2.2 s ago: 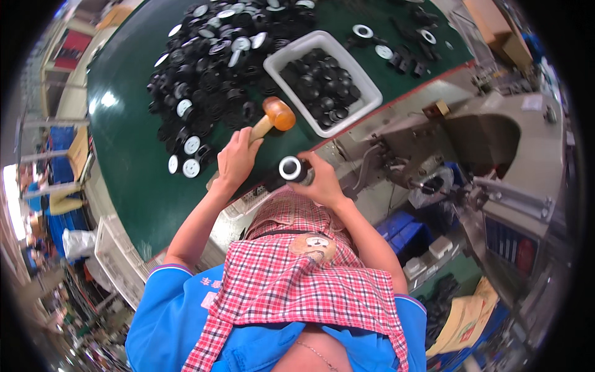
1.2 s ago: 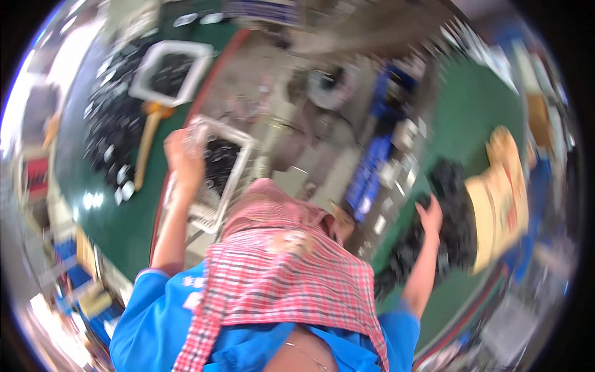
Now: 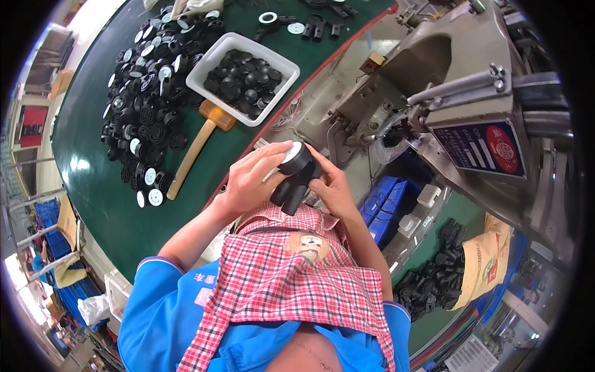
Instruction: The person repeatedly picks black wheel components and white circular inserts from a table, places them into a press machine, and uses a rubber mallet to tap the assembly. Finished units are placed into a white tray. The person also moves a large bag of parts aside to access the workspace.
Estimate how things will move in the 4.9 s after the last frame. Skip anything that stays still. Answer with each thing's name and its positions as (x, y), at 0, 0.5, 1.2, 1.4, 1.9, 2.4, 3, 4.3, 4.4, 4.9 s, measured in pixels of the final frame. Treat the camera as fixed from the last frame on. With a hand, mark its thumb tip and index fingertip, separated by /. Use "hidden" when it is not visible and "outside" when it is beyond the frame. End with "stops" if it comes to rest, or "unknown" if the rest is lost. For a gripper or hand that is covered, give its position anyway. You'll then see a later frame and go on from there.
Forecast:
black plastic joint housing: (302, 179) (346, 163) (347, 173) (356, 163) (372, 141) (372, 139) (311, 141) (216, 155) stops
black wheel part with white disc: (294, 156) (328, 160) (348, 164) (360, 153) (377, 134) (380, 134) (317, 137) (217, 146) stops
left hand: (286, 172)/(286, 157) (312, 177)/(317, 163) (341, 160)/(341, 153) (355, 146)/(352, 146) (375, 128)/(360, 128) (361, 139)/(349, 143) (294, 151)/(295, 141) (210, 133)/(212, 130) (208, 146)/(208, 145) (214, 150)/(213, 155)
right hand: (305, 183)/(306, 144) (316, 184)/(350, 137) (365, 161)/(360, 144) (375, 156)/(373, 145) (389, 139)/(380, 134) (398, 144)/(384, 140) (389, 140)/(390, 139) (377, 138)/(378, 134) (373, 143)/(377, 139) (225, 162)/(217, 135)

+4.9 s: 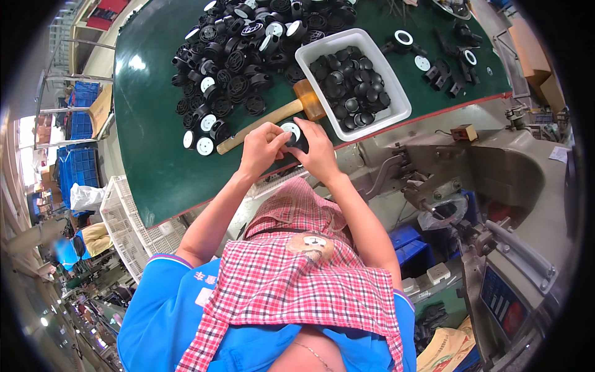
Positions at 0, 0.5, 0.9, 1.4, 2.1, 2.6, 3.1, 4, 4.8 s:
rubber mallet with orange head and wooden handle: (288, 110) (288, 110) (288, 110) (288, 110) (288, 110) (290, 110) (246, 140) (287, 106) (283, 114)
black plastic joint housing: (292, 139) (293, 146) (293, 146) (293, 146) (292, 145) (290, 148) (293, 145) (314, 174) hidden
black wheel part with white disc: (290, 133) (286, 139) (285, 140) (284, 139) (284, 138) (282, 141) (285, 140) (313, 171) hidden
left hand: (288, 134)/(284, 137) (282, 133)/(276, 129) (278, 133)/(272, 127) (281, 137)/(277, 129) (282, 137)/(275, 135) (287, 115)/(279, 98) (259, 147)/(250, 140) (286, 116)/(285, 105) (337, 204)/(346, 191)
right hand: (293, 150)/(299, 121) (285, 153)/(293, 127) (285, 153)/(293, 128) (284, 152)/(294, 129) (283, 152)/(293, 129) (284, 153)/(293, 129) (285, 153)/(294, 129) (299, 179)/(315, 170) (388, 339)/(402, 340)

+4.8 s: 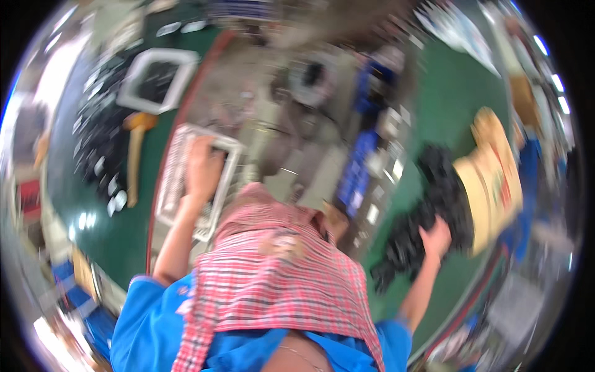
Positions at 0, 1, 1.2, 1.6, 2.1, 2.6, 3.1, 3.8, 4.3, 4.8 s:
black plastic joint housing: hidden (215, 140) (213, 133) (224, 125) (226, 128) (259, 88) (280, 82) (283, 84) (185, 122) (170, 131)
black wheel part with white disc: hidden (111, 144) (160, 125) (206, 121) (212, 122) (261, 79) (284, 73) (286, 75) (187, 115) (171, 124)
left hand: (216, 154)/(209, 138) (126, 143)/(114, 133) (169, 137)/(158, 113) (216, 139)/(204, 102) (215, 135)/(213, 97) (254, 78)/(255, 64) (269, 69)/(275, 72) (269, 82)/(265, 95) (177, 126)/(183, 123) (161, 105)/(156, 99)
right hand: (422, 227)/(436, 215) (217, 136)/(214, 117) (217, 128)/(218, 109) (225, 136)/(228, 103) (227, 142)/(232, 100) (266, 83)/(274, 70) (288, 75)/(293, 73) (291, 116)/(290, 116) (319, 84)/(322, 81) (326, 85)/(331, 83)

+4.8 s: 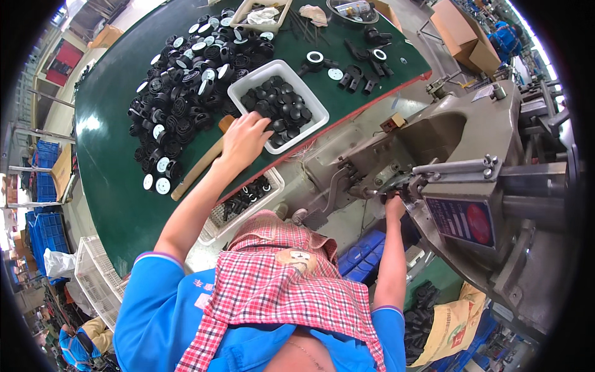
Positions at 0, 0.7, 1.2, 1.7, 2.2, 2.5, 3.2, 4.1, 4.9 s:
rubber mallet with orange head and wooden handle: (217, 149) (217, 149) (217, 149) (217, 149) (226, 139) (219, 142) (220, 161) (225, 137) (221, 139)
black plastic joint housing: (263, 169) (237, 165) (237, 165) (245, 165) (241, 166) (241, 166) (244, 162) hidden hidden
black wheel part with white disc: (268, 164) (240, 159) (240, 159) (241, 160) (239, 160) (238, 161) (239, 157) hidden hidden
round black cap: hidden (253, 134) (240, 161) (240, 161) (239, 161) (239, 162) (240, 157) hidden hidden
left hand: (268, 135)/(265, 124) (247, 132)/(250, 135) (238, 160)/(238, 155) (239, 158)/(234, 154) (235, 153)/(224, 143) (219, 152)/(214, 141) (224, 171)/(213, 173) (237, 148)/(230, 132) (306, 242)/(317, 233)
right hand: (389, 192)/(392, 192) (388, 192)/(386, 189) (342, 208)/(347, 202) (240, 176)/(245, 149) (239, 176)/(244, 149) (240, 176)/(243, 150) (241, 174)/(244, 149) (360, 265)/(368, 263) (317, 257)/(320, 240)

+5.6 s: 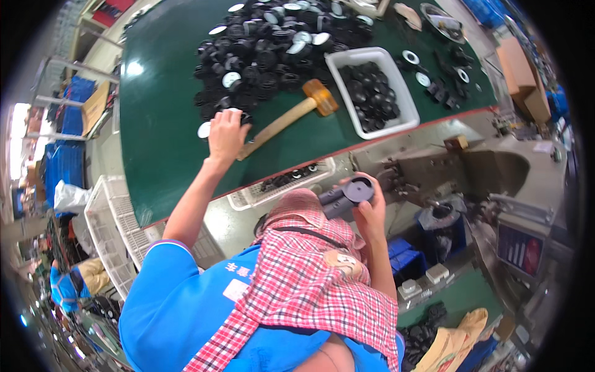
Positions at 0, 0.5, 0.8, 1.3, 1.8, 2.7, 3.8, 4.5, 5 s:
black plastic joint housing: (351, 195) (393, 204) (403, 229) (418, 214) (436, 206) (435, 208) hidden (315, 134) (315, 134)
black wheel part with white disc: (236, 116) (394, 196) (404, 218) (418, 208) (445, 204) (444, 207) hidden (324, 127) (324, 127)
left hand: (248, 125)/(240, 112) (369, 205)/(394, 191) (374, 217)/(399, 211) (407, 197)/(406, 191) (441, 193)/(426, 188) (428, 199)/(409, 198) (376, 109)/(374, 104) (309, 132)/(306, 140) (310, 129)/(308, 140)
right hand: (363, 203)/(357, 173) (398, 202)/(388, 174) (404, 223)/(395, 191) (405, 211)/(418, 198) (442, 208)/(440, 201) (404, 216)/(399, 213) (427, 204)/(438, 201) (443, 210)/(442, 207) (433, 207)/(435, 204)

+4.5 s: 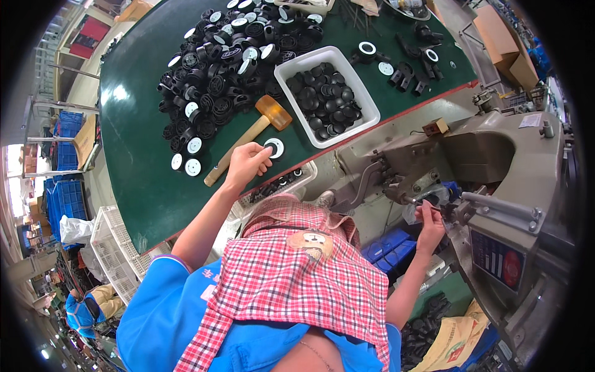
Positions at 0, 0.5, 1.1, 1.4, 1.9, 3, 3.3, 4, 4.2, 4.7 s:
rubber mallet with orange head and wooden handle: (259, 126) (259, 126) (256, 122) (237, 149) (256, 165) (269, 125) (262, 128) stops
black plastic joint housing: hidden hidden hidden hidden hidden hidden hidden (327, 239) (321, 214) (332, 207)
black wheel part with white disc: (192, 167) (192, 167) (192, 167) (192, 167) (192, 167) (192, 167) (192, 167) (192, 167) (192, 167) (262, 176)
left hand: (270, 149)/(269, 156) (271, 144)/(271, 156) (255, 139)/(245, 129) (239, 165)/(229, 164) (257, 177)/(243, 175) (267, 136)/(264, 121) (332, 207)/(344, 197) (309, 243)/(316, 241) (237, 192)/(236, 183) (263, 191)/(259, 161)
right hand: (426, 204)/(424, 201) (414, 202)/(416, 199) (305, 185)/(310, 161) (275, 159)/(278, 130) (270, 160)/(278, 135) (373, 273)/(379, 271) (367, 334)/(384, 335) (335, 245)/(332, 207) (339, 209)/(319, 187) (370, 197)/(328, 178)

